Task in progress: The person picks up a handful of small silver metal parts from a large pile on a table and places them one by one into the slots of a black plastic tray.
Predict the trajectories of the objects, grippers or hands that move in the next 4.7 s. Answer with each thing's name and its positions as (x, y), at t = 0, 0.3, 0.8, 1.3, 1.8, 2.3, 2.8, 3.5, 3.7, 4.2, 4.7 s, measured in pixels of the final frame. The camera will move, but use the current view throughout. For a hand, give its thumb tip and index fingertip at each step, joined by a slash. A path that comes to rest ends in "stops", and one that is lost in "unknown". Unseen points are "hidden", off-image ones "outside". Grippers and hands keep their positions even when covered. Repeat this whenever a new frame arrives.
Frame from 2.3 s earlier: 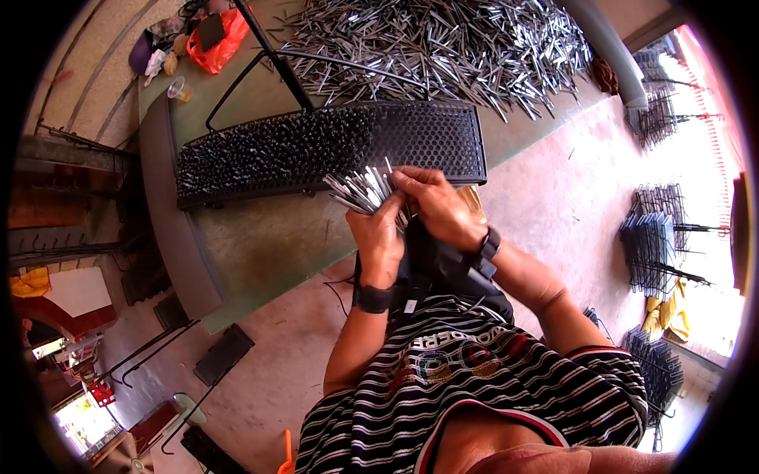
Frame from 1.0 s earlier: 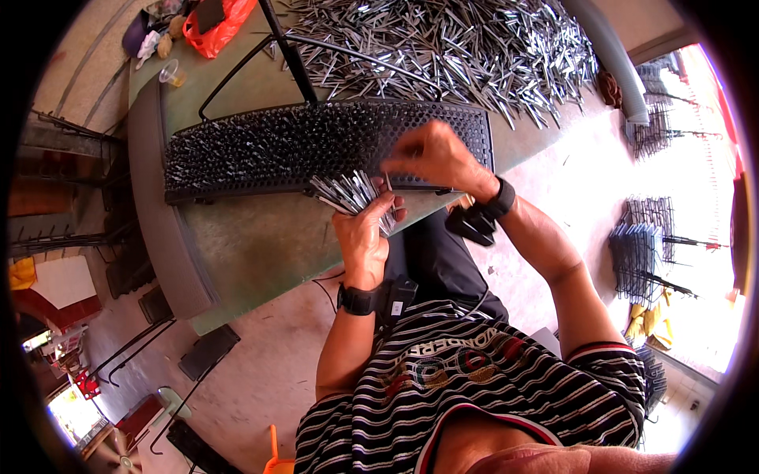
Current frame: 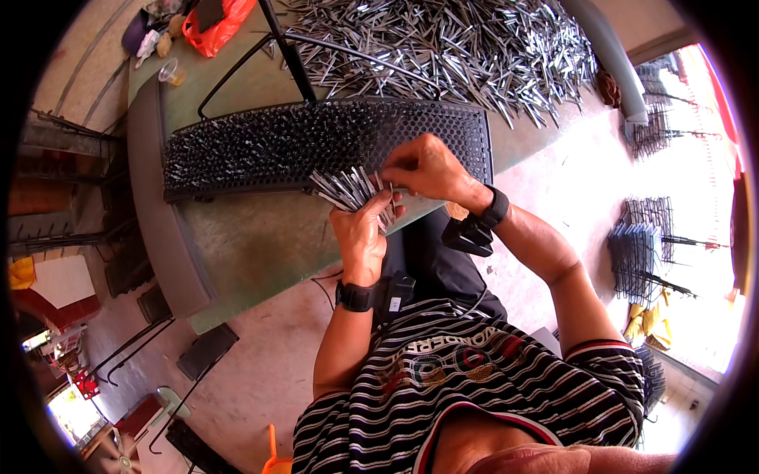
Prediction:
right hand: (391, 166)/(390, 161) (402, 120)/(406, 109) (393, 122)/(392, 114) (392, 130)/(393, 125) (420, 112)/(422, 108) (409, 118)/(410, 113) (413, 119)/(416, 106) (406, 110)/(411, 108) (407, 116)/(414, 114) (392, 164)/(397, 166) (394, 125)/(395, 118)

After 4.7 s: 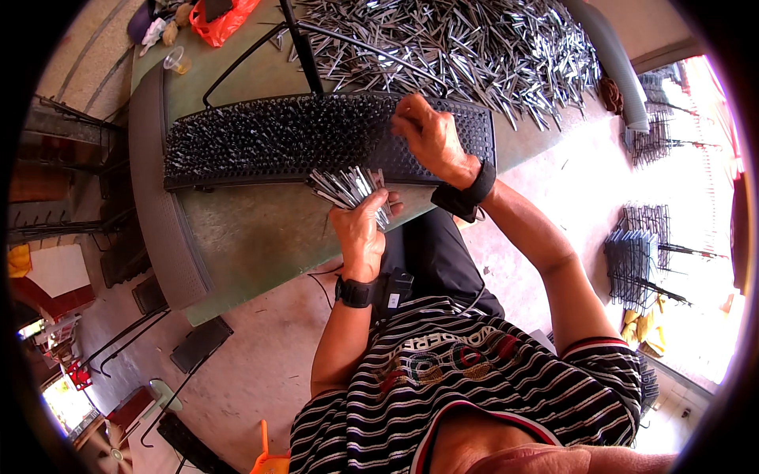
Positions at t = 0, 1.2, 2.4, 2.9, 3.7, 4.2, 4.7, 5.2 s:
right hand: (400, 120)/(401, 113) (396, 159)/(397, 154) (400, 129)/(405, 121) (389, 143)/(389, 138) (389, 140)/(388, 136) (390, 140)/(394, 132) (382, 153)/(383, 145) (386, 143)/(387, 130)

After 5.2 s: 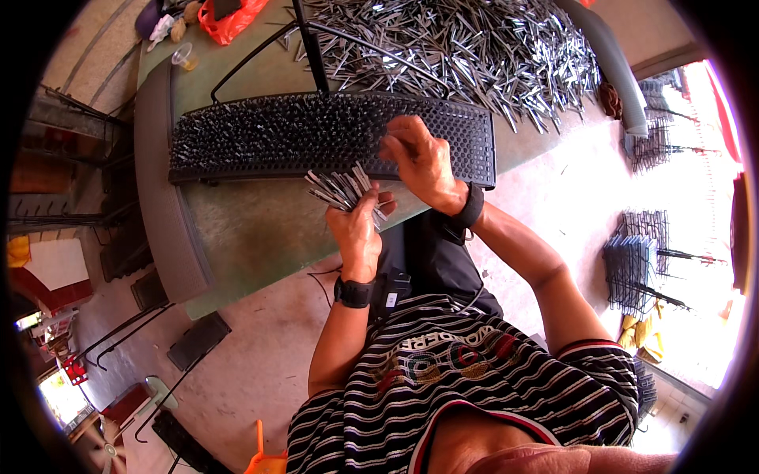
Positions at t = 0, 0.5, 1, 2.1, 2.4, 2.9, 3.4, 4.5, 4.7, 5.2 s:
bundle of silver metal strips: (344, 191) (346, 192) (342, 199) (363, 184) (362, 183) (367, 184) (363, 185) (371, 184) stops
left hand: (374, 189)/(367, 179) (378, 190)/(369, 182) (374, 195)/(367, 190) (395, 187)/(387, 175) (393, 185)/(386, 176) (400, 187)/(394, 177) (394, 187)/(390, 181) (402, 187)/(394, 175) (399, 189)/(392, 176) (402, 184)/(392, 173)
right hand: (389, 141)/(391, 128) (390, 160)/(385, 153) (387, 148)/(386, 150) (431, 109)/(432, 102) (416, 118)/(417, 113) (422, 120)/(424, 114) (419, 117)/(416, 109) (420, 121)/(424, 113) (414, 120)/(417, 111) (405, 152)/(407, 146)

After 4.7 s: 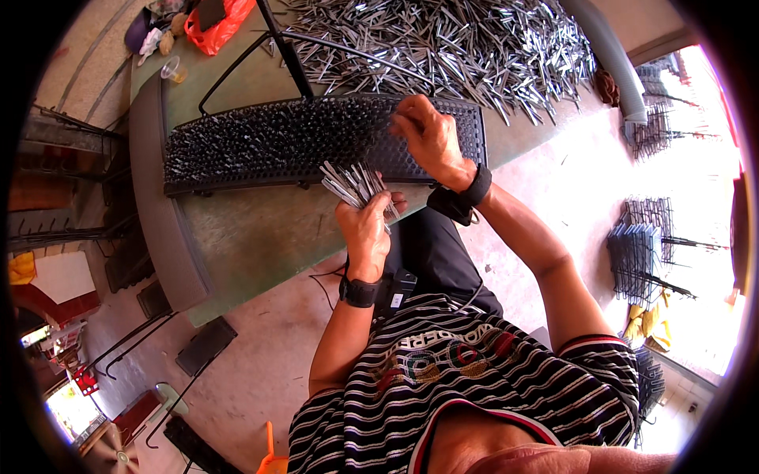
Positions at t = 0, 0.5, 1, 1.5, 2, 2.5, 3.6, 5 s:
bundle of silver metal strips: (357, 187) (359, 187) (357, 189) (357, 195) (350, 196) (351, 194) (351, 195) (345, 197)
left hand: (387, 191)/(380, 178) (391, 185)/(381, 175) (384, 187)/(378, 177) (389, 193)/(383, 183) (381, 201)/(373, 186) (382, 194)/(373, 183) (378, 194)/(373, 186) (373, 196)/(368, 188)
right hand: (399, 120)/(402, 111) (391, 153)/(394, 147) (385, 124)/(395, 118) (391, 157)/(390, 163) (392, 130)/(394, 123) (386, 169)/(387, 168) (387, 145)/(387, 139) (375, 156)/(374, 149)

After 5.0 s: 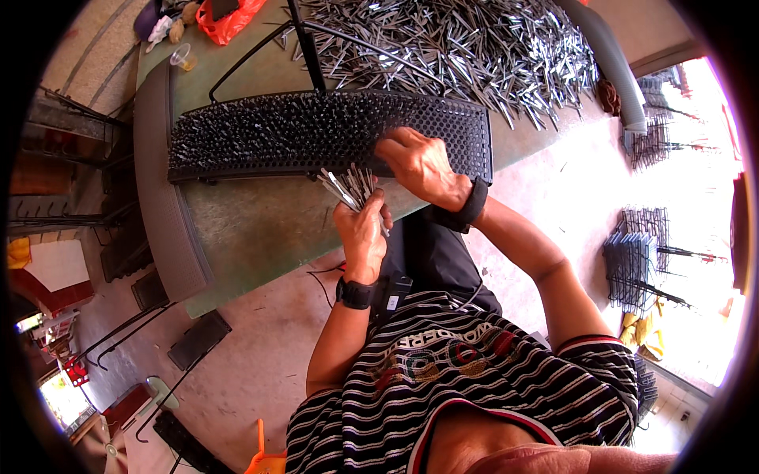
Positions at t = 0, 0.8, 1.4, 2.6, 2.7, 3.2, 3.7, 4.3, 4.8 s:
bundle of silver metal strips: (353, 190) (352, 194) (341, 200) (412, 168) (408, 166) (421, 203) (409, 188) (407, 177) (397, 165)
left hand: (381, 189)/(377, 182) (380, 196)/(376, 188) (372, 203)/(368, 206) (436, 177)/(424, 158) (430, 175)/(421, 159) (436, 205)/(436, 198) (426, 185)/(427, 179) (429, 182)/(423, 173) (418, 169)/(410, 167)
right hand: (386, 150)/(386, 144) (397, 139)/(398, 131) (386, 154)/(379, 149) (437, 168)/(414, 180) (435, 173)/(415, 178) (414, 174)/(410, 172) (428, 171)/(428, 178) (436, 157)/(429, 158) (456, 92)/(461, 85)

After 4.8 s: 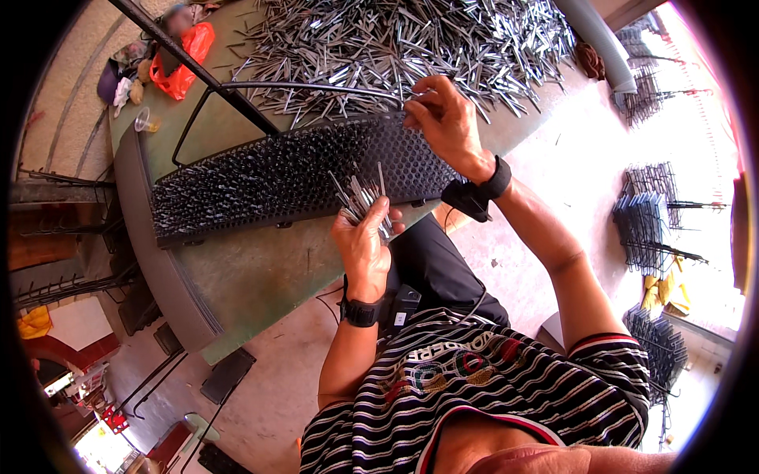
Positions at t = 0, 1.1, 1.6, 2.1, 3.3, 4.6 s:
left hand: (384, 199)/(377, 198) (391, 192)/(381, 186) (389, 193)/(379, 185) (390, 197)/(380, 183) (385, 194)/(376, 189) (377, 197)/(367, 187)
right hand: (409, 105)/(415, 95) (410, 102)/(414, 91) (395, 139)/(398, 140) (412, 109)/(414, 101) (402, 116)/(404, 109) (374, 156)/(379, 149)

